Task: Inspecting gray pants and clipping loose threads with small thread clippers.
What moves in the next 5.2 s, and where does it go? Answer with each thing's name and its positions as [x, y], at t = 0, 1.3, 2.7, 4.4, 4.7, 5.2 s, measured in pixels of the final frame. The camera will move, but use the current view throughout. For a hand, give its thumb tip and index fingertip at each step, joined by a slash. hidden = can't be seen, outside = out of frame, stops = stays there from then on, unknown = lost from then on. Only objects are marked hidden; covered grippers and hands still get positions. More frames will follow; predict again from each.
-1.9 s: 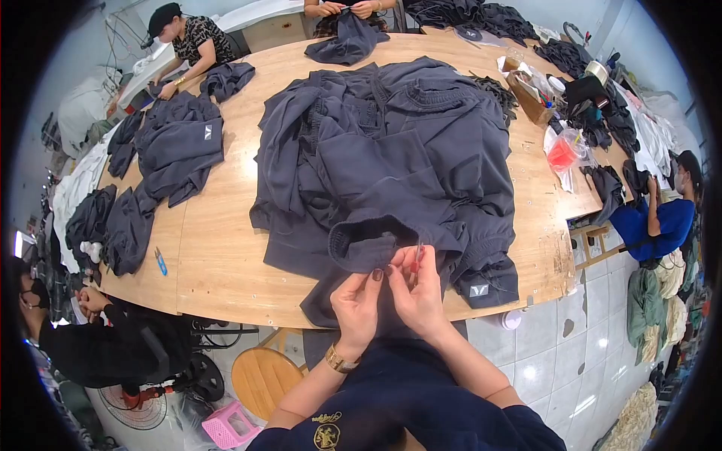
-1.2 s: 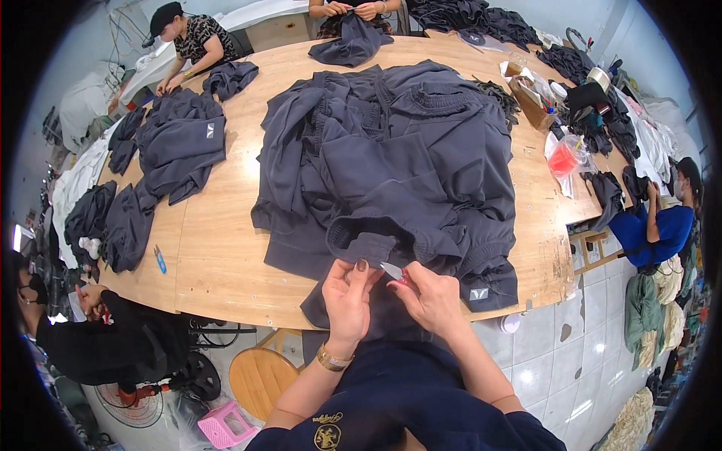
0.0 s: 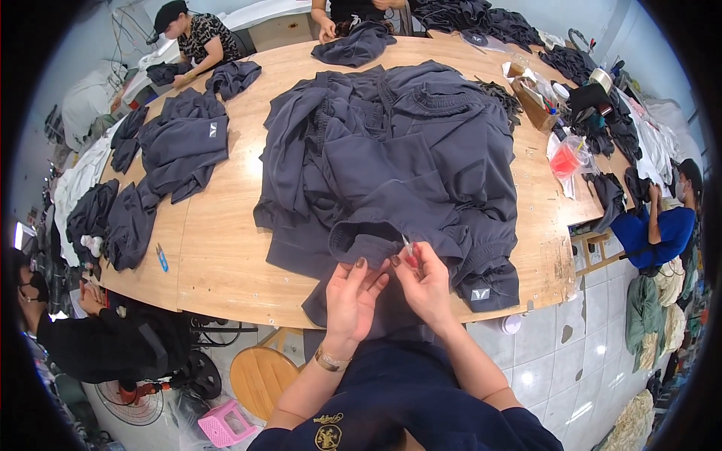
red-handled thread clippers: [411, 254] [391, 274] [404, 254] [395, 267] [399, 267] [393, 271]
right hand: [392, 261]/[401, 257] [384, 285]/[403, 280] [390, 263]/[394, 264] [390, 275]/[411, 271] [391, 276]/[414, 273] [386, 280]/[409, 276]

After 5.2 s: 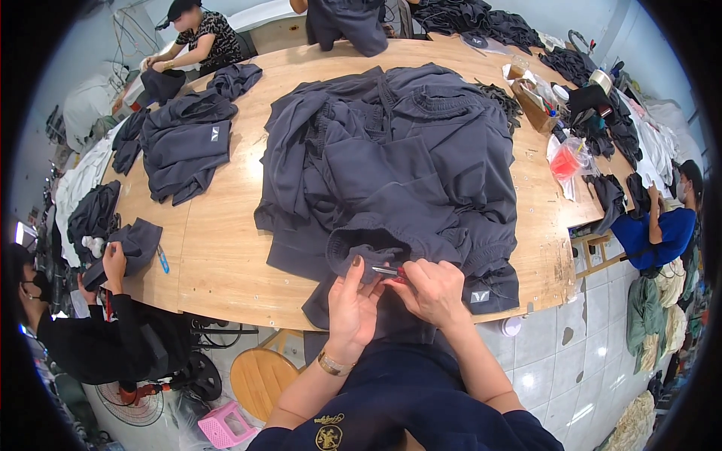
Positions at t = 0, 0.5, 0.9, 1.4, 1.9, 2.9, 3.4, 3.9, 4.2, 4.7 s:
left hand: [353, 261]/[367, 258] [354, 261]/[368, 259] [355, 260]/[369, 256] [353, 260]/[364, 259] [353, 262]/[367, 261] [343, 262]/[368, 258] [346, 262]/[366, 253] [354, 260]/[360, 263] [354, 260]/[357, 269] [356, 261]/[363, 265]
right hand: [387, 282]/[409, 278] [387, 282]/[408, 276] [386, 282]/[407, 277] [389, 280]/[408, 274] [389, 277]/[408, 272] [390, 251]/[390, 249] [378, 270]/[396, 243] [390, 278]/[406, 274] stops

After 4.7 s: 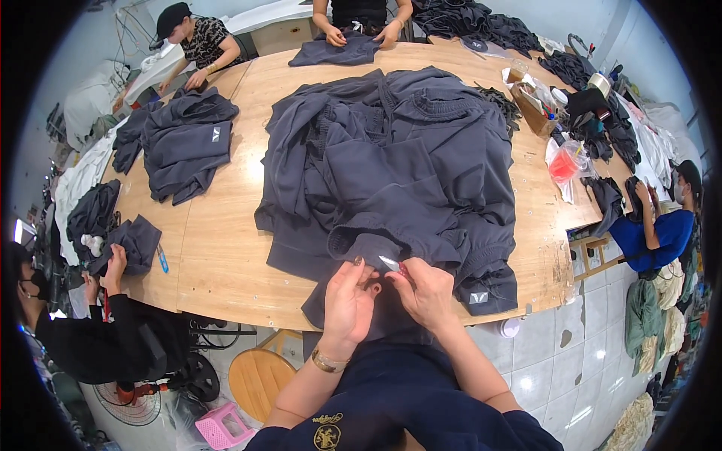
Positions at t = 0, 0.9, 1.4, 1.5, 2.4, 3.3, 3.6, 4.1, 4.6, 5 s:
red-handled thread clippers: [398, 268] [408, 267] [412, 242] [421, 232] [452, 247] [462, 239] [451, 245] [420, 247] [415, 237] [440, 228]
left hand: [356, 261]/[363, 265] [358, 265]/[368, 263] [375, 268]/[373, 251] [371, 258]/[361, 241] [351, 264]/[337, 261] [371, 232]/[379, 239] [385, 264]/[382, 247] [392, 279]/[378, 272] [388, 267]/[385, 256] [386, 259]/[385, 257]
right hand: [388, 275]/[404, 273] [391, 272]/[412, 260] [396, 255]/[405, 245] [403, 248]/[410, 241] [432, 257]/[442, 255] [439, 253]/[452, 253] [425, 256]/[436, 252] [399, 256]/[414, 250] [397, 252]/[411, 242] [414, 239]/[426, 243]

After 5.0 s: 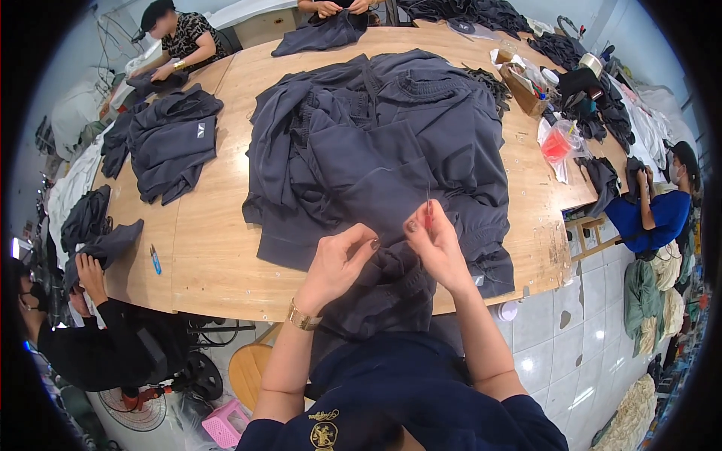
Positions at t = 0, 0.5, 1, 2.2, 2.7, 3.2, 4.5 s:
dark gray pants: [380, 291] [379, 294] [379, 293] [379, 297] [379, 296] [378, 300] [370, 308]
red-handled thread clippers: [429, 212] [407, 258] [401, 258] [407, 262] [405, 258] [400, 267] [389, 321]
left hand: [375, 246]/[374, 244] [373, 242]/[370, 239] [377, 244]/[374, 241] [379, 254]/[379, 254] [382, 256]/[378, 254] [379, 265]/[375, 262] [364, 315]/[362, 313]
right hand: [403, 224]/[416, 228] [404, 266]/[420, 267] [397, 266]/[417, 265] [407, 271]/[421, 266] [404, 270]/[418, 263] [397, 280]/[413, 277] [387, 334]/[408, 327]

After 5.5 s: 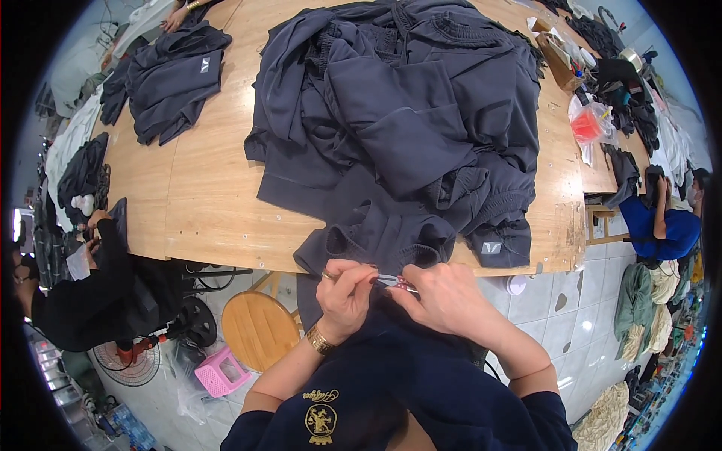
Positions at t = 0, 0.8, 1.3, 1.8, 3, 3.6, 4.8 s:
red-handled thread clippers: [396, 282] [412, 228] [417, 221] [411, 222] [431, 189] [441, 183] [432, 188]
left hand: [374, 272]/[371, 268] [374, 206]/[374, 204] [375, 201]/[374, 202] [376, 200]/[374, 202] [388, 220]/[383, 212] [393, 224]/[385, 214] [388, 211]/[383, 202]
right hand: [395, 292]/[417, 288] [406, 241]/[432, 239] [411, 233]/[438, 230] [407, 234]/[434, 231] [407, 211]/[419, 197] [408, 206]/[424, 195] [405, 195]/[421, 190]

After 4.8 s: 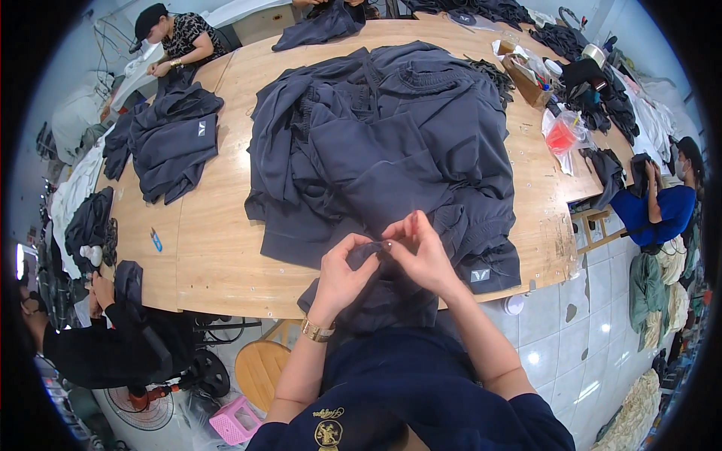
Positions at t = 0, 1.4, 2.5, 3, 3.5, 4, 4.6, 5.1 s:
dark gray pants: [384, 293] [378, 288] [373, 289] stops
red-handled thread clippers: [413, 230] [411, 223] [386, 245] stops
left hand: [376, 256]/[372, 248] [360, 234]/[362, 230] stops
right hand: [390, 240]/[403, 233] [393, 233]/[410, 233] [381, 251]/[397, 252] [382, 249]/[398, 252] [380, 250]/[398, 251] stops

